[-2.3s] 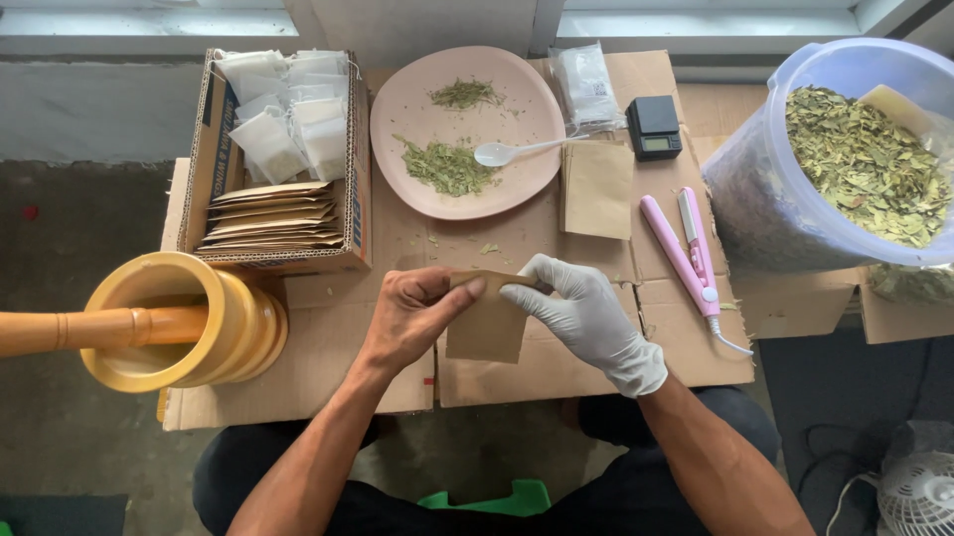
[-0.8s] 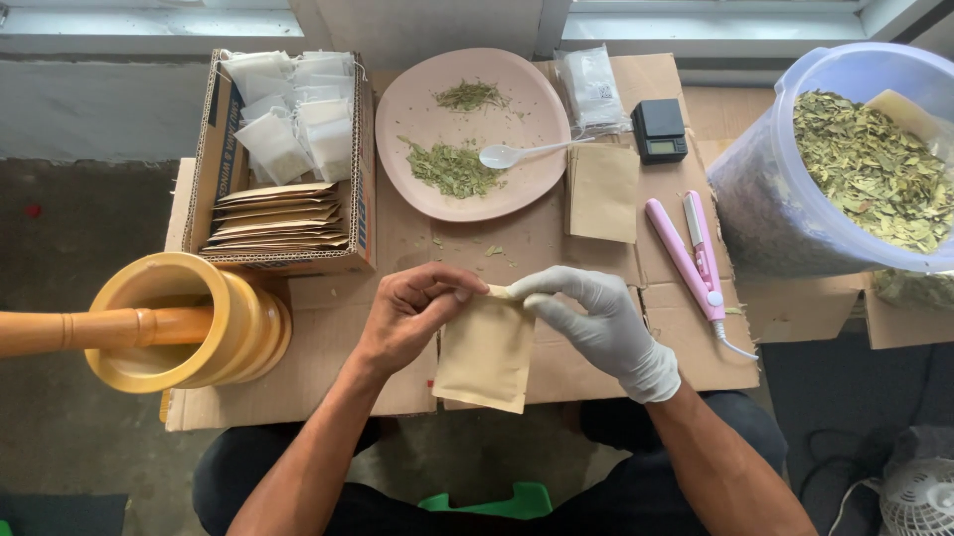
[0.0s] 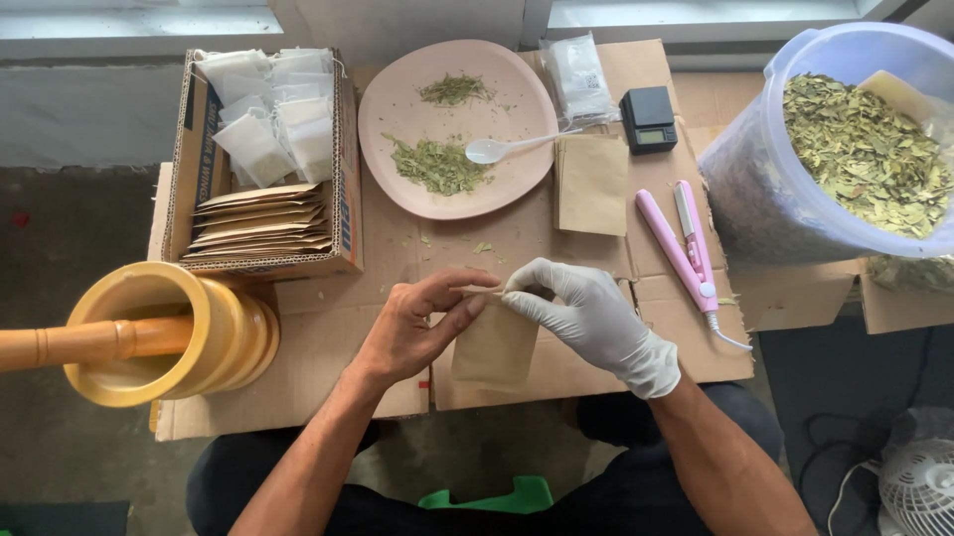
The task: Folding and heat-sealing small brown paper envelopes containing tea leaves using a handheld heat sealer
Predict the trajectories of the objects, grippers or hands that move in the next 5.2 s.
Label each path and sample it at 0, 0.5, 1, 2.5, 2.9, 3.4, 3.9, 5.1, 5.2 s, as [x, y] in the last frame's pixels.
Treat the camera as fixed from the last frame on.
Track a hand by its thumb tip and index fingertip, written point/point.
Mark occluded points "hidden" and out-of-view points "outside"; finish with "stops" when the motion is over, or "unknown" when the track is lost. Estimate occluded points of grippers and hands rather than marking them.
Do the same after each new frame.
small brown paper envelope: [496, 338] [482, 336] [480, 336] [516, 294] [492, 335] [485, 325] [490, 326] [478, 269] [474, 270]
pink handheld heat sealer: [686, 249] [686, 249] [686, 249] [686, 249] [686, 249] [686, 249] [686, 249] [699, 239] [711, 224]
left hand: [481, 301]/[502, 278] [460, 280]/[474, 276] [478, 286]/[478, 294] [490, 286]/[502, 285] [496, 283]/[500, 286] [471, 282]/[473, 295] [471, 274]/[478, 290] [450, 292]/[464, 272] [445, 293]/[460, 272]
right hand: [511, 299]/[508, 289] [515, 285]/[513, 282] [500, 289]/[499, 286] [554, 276]/[562, 244] [507, 291]/[514, 299] [503, 291]/[515, 312] [508, 290]/[516, 315] [677, 248]/[709, 247] [692, 238]/[712, 209]

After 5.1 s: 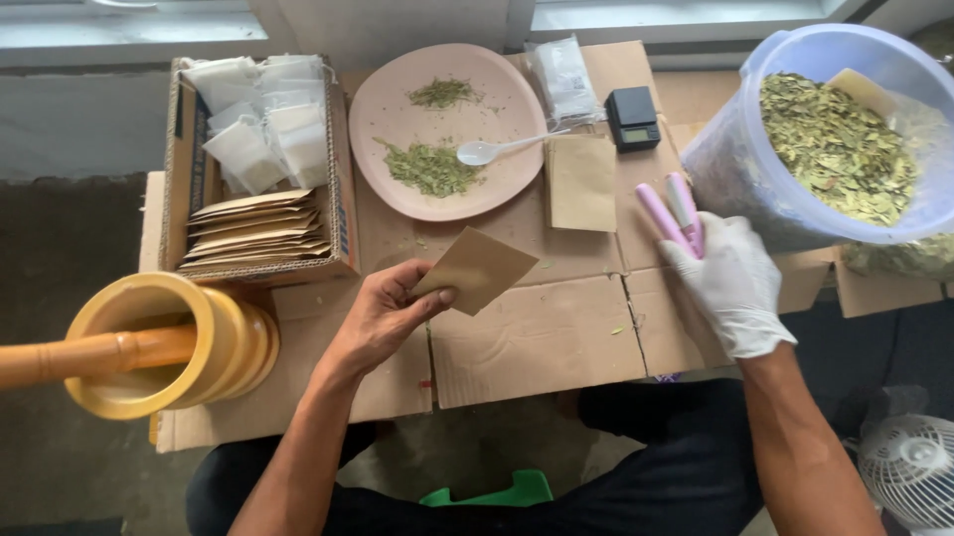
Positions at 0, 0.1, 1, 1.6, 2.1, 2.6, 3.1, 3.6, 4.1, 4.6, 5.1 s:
pink handheld heat sealer: [684, 235] [695, 220] [531, 267] [533, 270] [533, 269] [537, 266] [539, 263] [542, 273] [542, 262] stops
left hand: [449, 295]/[462, 274] [445, 295]/[458, 275] [455, 296]/[461, 278] [459, 296]/[465, 281] [463, 299]/[471, 282] [453, 277]/[471, 273] [459, 287]/[467, 283] [459, 295]/[466, 291] [457, 296]/[464, 303] [462, 301]/[469, 315] [456, 280]/[474, 264]
right hand: [663, 244]/[694, 242] [678, 234]/[695, 206] [513, 297]/[514, 240] [513, 287]/[511, 254] [517, 282]/[514, 254] [517, 276]/[516, 255] [520, 261]/[526, 279] [525, 267]/[540, 303] [526, 274]/[529, 255] [525, 269]/[534, 245] [527, 268]/[535, 243]

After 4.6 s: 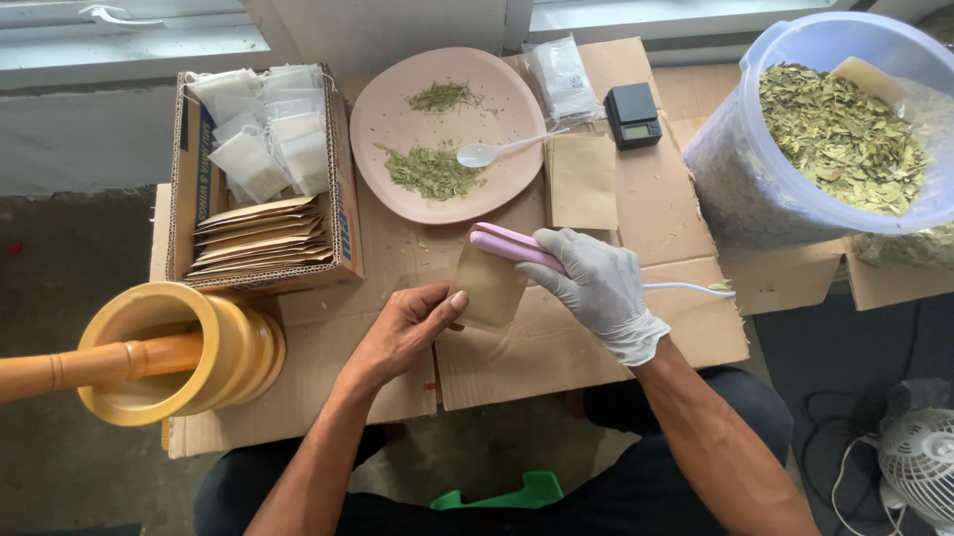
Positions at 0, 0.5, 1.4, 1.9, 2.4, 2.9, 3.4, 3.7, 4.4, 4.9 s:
left hand: [463, 299]/[472, 313] [457, 278]/[475, 262] [446, 278]/[464, 271] [449, 278]/[466, 268] [449, 278]/[465, 270] [450, 278]/[466, 271] [454, 278]/[470, 272] [451, 277]/[469, 273] [454, 276]/[471, 264] [454, 274]/[473, 265]

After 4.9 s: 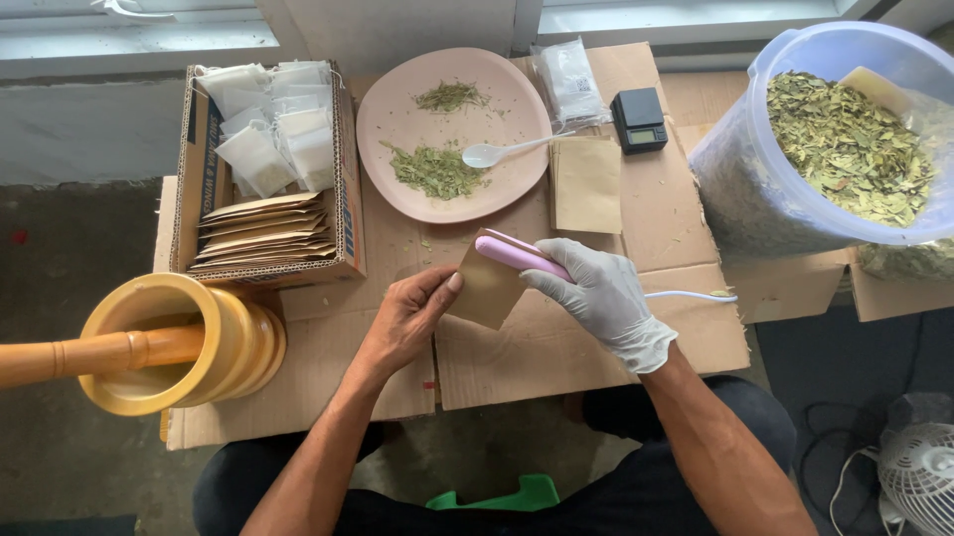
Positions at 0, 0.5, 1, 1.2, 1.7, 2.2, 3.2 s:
small brown paper envelope: [490, 280] [489, 277] [495, 280] [496, 276] [461, 249] [454, 247] [451, 253]
pink handheld heat sealer: [541, 262] [558, 258] [787, 262] [816, 317] [690, 242] [659, 247] [656, 257]
left hand: [457, 274]/[476, 266] [456, 271]/[474, 266] [458, 281]/[479, 273] [458, 277]/[480, 269] [422, 257]/[446, 245] [414, 258]/[433, 244] [414, 265]/[435, 256]
right hand: [530, 276]/[533, 252] [539, 275]/[542, 237] [768, 262]/[772, 231] [802, 308]/[777, 324] [665, 248]/[698, 222] [630, 249]/[677, 220] [652, 236]/[690, 203]

